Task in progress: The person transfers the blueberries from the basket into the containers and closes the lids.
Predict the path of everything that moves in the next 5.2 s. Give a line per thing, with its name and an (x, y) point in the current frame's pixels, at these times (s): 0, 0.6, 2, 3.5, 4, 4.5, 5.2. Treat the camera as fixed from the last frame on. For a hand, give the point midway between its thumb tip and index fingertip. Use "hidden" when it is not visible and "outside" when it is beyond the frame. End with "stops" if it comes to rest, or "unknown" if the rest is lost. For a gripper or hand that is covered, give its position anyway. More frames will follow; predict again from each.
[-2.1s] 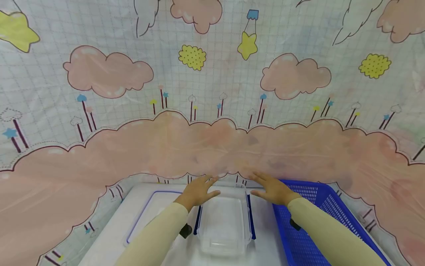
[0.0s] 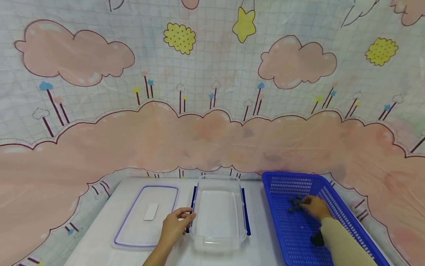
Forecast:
blueberry: (300, 205) (301, 206) (294, 201) (268, 197) (255, 193) (244, 189) (228, 184)
right hand: (298, 204) (298, 205) (292, 201) (263, 198) (250, 193) (240, 189) (224, 185)

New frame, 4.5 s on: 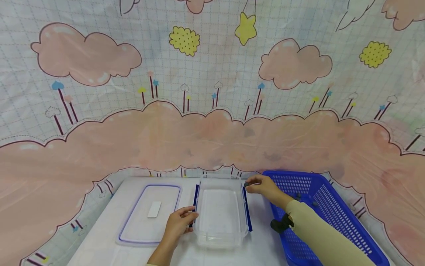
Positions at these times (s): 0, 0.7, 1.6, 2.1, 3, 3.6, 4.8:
blueberry: (246, 185) (230, 181) (215, 188) (212, 192) (212, 198) (203, 203) (203, 203)
right hand: (241, 186) (226, 182) (210, 189) (208, 193) (208, 200) (214, 182) (298, 184)

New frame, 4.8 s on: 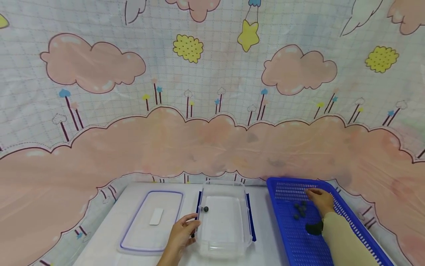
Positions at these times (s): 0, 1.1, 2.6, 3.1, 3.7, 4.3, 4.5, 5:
blueberry: hidden (304, 204) (305, 204) (308, 198) (305, 191) (298, 187) (295, 188) (286, 185)
right hand: (303, 190) (302, 200) (303, 201) (305, 198) (301, 191) (293, 187) (289, 187) (281, 184)

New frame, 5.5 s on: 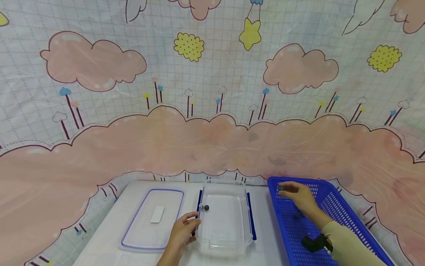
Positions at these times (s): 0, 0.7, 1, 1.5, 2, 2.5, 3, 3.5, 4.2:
blueberry: (280, 188) (268, 187) (261, 187) (251, 188) (245, 186) (243, 185) (237, 187) (228, 186) (219, 190)
right hand: (274, 188) (262, 186) (256, 186) (247, 187) (241, 185) (239, 185) (232, 188) (223, 186) (215, 190)

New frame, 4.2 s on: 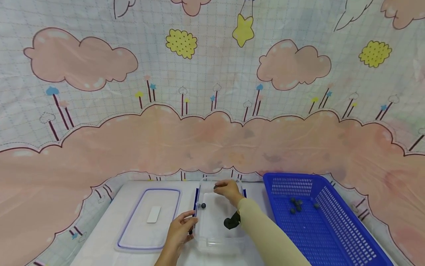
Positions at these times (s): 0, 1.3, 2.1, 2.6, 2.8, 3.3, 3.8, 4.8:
blueberry: (215, 188) (213, 198) stops
right hand: (211, 188) (209, 199) (212, 186) (271, 165) (293, 173) (310, 196) (309, 201) (307, 201)

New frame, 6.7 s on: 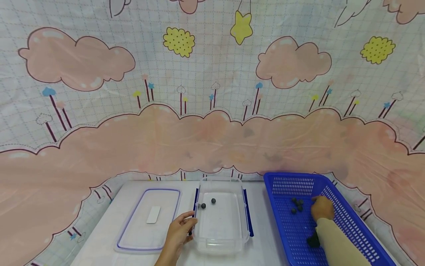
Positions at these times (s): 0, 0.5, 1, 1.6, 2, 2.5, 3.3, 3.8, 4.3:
blueberry: hidden hidden (312, 198) (306, 196) (302, 193) (296, 190) (279, 188) (270, 187) (265, 185)
right hand: (310, 201) (309, 200) (307, 198) (302, 194) (297, 192) (291, 189) (274, 188) (265, 188) (260, 185)

